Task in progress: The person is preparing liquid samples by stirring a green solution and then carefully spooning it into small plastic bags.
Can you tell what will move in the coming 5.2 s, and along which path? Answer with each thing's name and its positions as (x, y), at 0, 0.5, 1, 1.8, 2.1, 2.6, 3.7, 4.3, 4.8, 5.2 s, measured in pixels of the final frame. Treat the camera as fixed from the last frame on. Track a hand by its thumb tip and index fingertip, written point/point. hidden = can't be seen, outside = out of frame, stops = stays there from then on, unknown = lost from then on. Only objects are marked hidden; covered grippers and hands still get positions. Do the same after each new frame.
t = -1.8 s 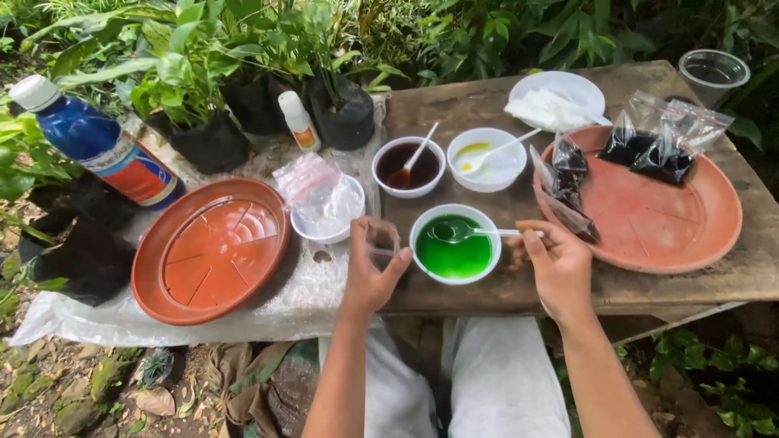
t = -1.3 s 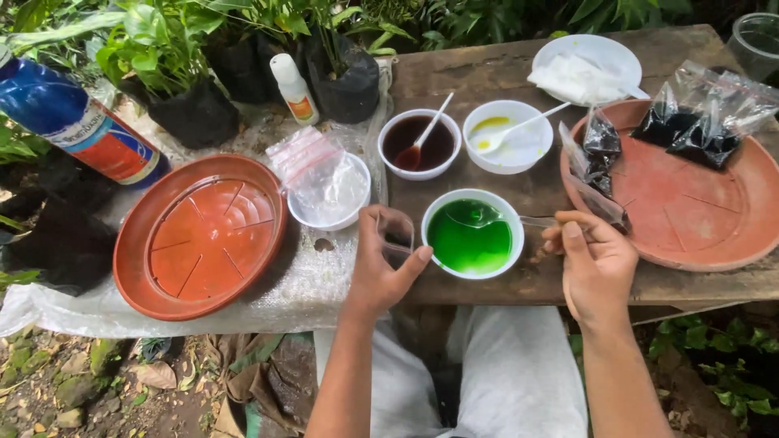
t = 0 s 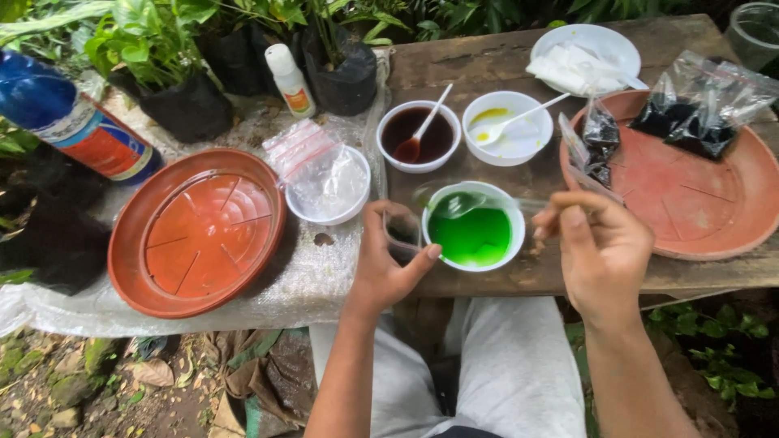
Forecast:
clear plastic spoon: (489, 203) (502, 217) (508, 218) (507, 215) (492, 211) (453, 230) (500, 218) (501, 217) (499, 213) (470, 217)
right hand: (564, 210)/(554, 199) (560, 212)/(547, 212) (558, 215)/(543, 213) (573, 217)/(557, 213) (573, 212)/(556, 208) (521, 240)/(503, 235) (561, 218)/(547, 216) (561, 217)/(546, 216) (571, 214)/(555, 211) (554, 222)/(538, 212)

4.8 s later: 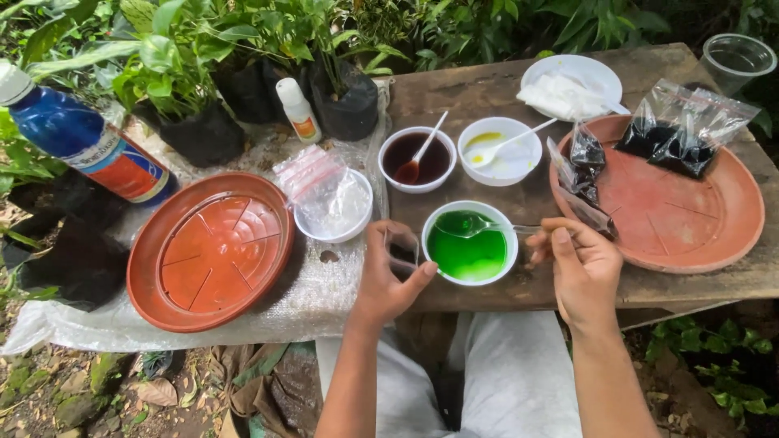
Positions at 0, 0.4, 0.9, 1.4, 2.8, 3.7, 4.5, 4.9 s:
clear plastic spoon: (492, 226) (461, 230) (429, 255) (499, 212) (501, 220) (435, 252) (487, 229) (489, 225)
right hand: (558, 227)/(544, 224) (538, 233)/(524, 224) (473, 269)/(457, 257) (565, 207)/(551, 203) (559, 218)/(543, 212) (481, 252)/(463, 251) (543, 221)/(531, 221) (542, 220)/(530, 220)

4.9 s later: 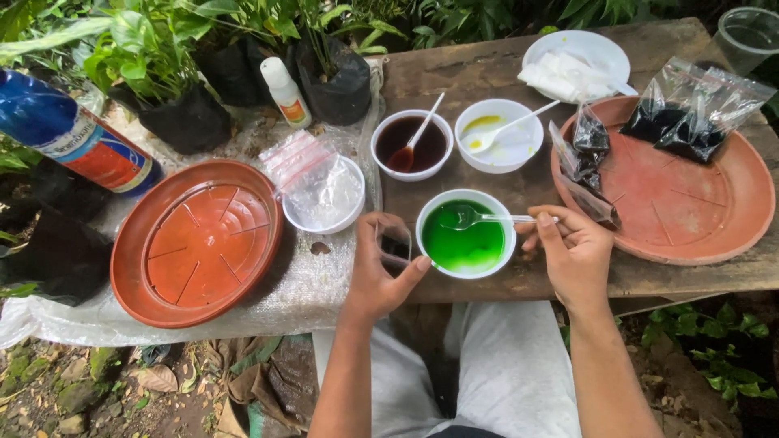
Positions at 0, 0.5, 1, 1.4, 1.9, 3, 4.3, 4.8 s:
clear plastic spoon: (487, 218) (491, 214) (479, 211) (439, 230) (478, 221) (499, 236) stops
small clear zip bag: (394, 246) (393, 247) (392, 244) (396, 244) (379, 246) (413, 337) (468, 363) (458, 358)
left hand: (427, 259)/(396, 232) (425, 256)/(394, 230) (424, 252)/(396, 226) (427, 256)/(393, 223) (406, 249)/(387, 227) (454, 357)/(401, 300) (444, 354)/(445, 355) (444, 347)/(443, 348)
right hand: (543, 211)/(530, 211) (548, 210)/(534, 208) (552, 211)/(542, 207) (514, 230)/(497, 227) (553, 231)/(534, 223) (453, 362)/(471, 299) (493, 355)/(468, 356) (474, 358)/(460, 341)

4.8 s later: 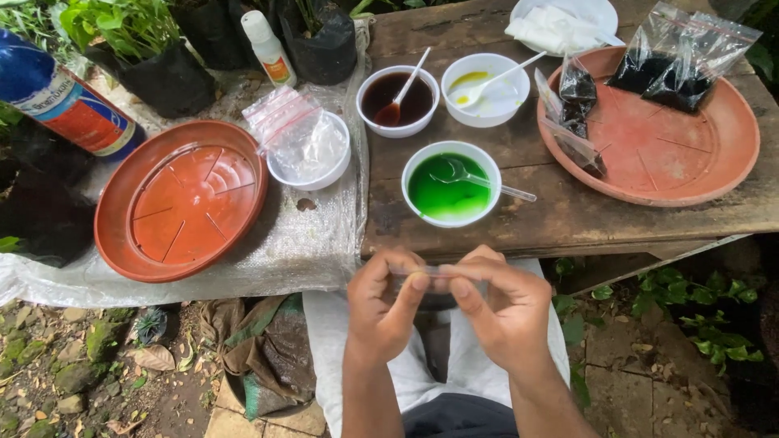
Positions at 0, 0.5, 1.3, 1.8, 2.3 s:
small clear zip bag: (436, 287) (440, 295) (438, 297) (460, 303) outside
left hand: (422, 277)/(422, 281) (418, 284)/(425, 291) (437, 288)/(441, 296) (447, 300)/(461, 301) (388, 252)/(381, 237)
right hand: (450, 282)/(439, 271) (462, 279)/(450, 289) (451, 299)/(441, 291) (478, 293)/(472, 289) outside

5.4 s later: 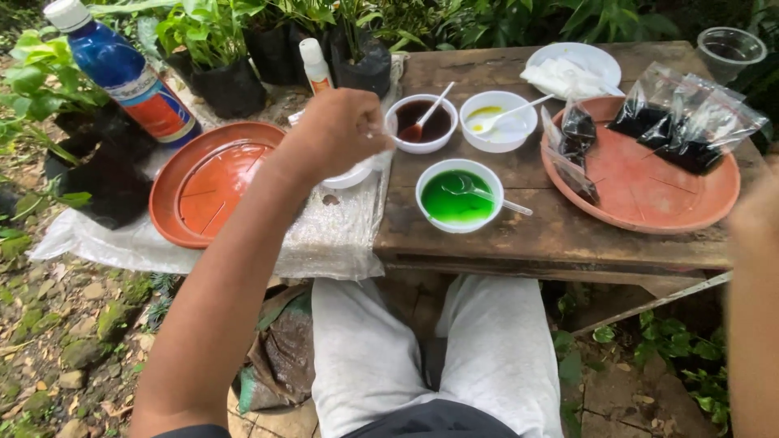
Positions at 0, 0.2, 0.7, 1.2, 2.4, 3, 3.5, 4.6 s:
small clear zip bag: (377, 156) (406, 166) (399, 198) (395, 195) (409, 219) (400, 209) (402, 207) (421, 218)
left hand: (387, 145)/(372, 143) (411, 170)/(397, 169) (418, 209)/(403, 187) (420, 218)/(404, 184) (443, 244)/(432, 209) (407, 231)/(408, 203) (388, 213)/(399, 210) (436, 236)/(420, 189)
right hand: (753, 138)/(745, 142) (535, 182)/(533, 153) (424, 208)/(417, 191) (418, 193)/(424, 190) (428, 238)/(413, 231) (432, 200)/(413, 201) (436, 216)/(409, 178) (429, 263)/(402, 225)

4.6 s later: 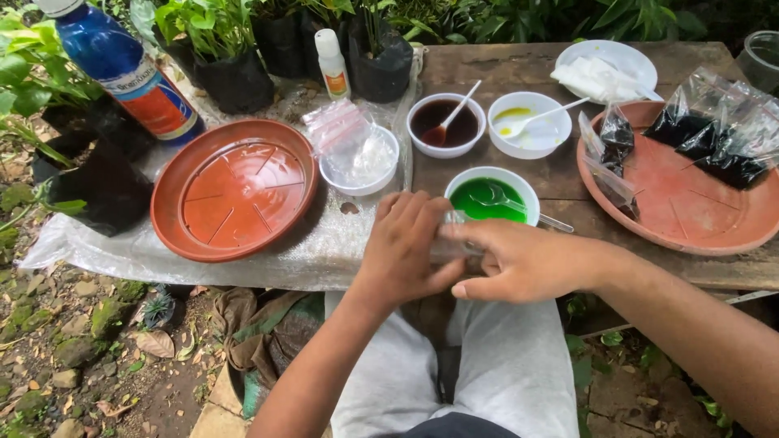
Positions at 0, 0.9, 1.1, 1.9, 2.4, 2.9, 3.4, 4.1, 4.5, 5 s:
clear plastic spoon: (521, 209) (521, 209) (521, 209) (521, 209) (521, 209) (520, 204) (526, 204) (527, 206) (538, 204) (510, 208)
small clear zip bag: (449, 238) (451, 224) (428, 212) (424, 220) (429, 201) (435, 195) (437, 197) (442, 199) stops
left hand: (464, 257)/(448, 207) (472, 229)/(443, 207) (454, 220)/(424, 194) (446, 251)/(463, 200) (456, 230)/(438, 173) (465, 228)/(439, 161) (464, 229)/(442, 168) (475, 232)/(451, 167) (472, 228)/(452, 175) (475, 231)/(454, 177)
right hand: (460, 291)/(427, 245) (439, 275)/(431, 248) (453, 229)/(442, 188) (434, 204)/(420, 204) (526, 207)/(534, 169) (541, 209)/(544, 203) (556, 210)/(554, 203) (574, 211)/(569, 204) (589, 217)/(587, 208) (561, 214)/(557, 204)

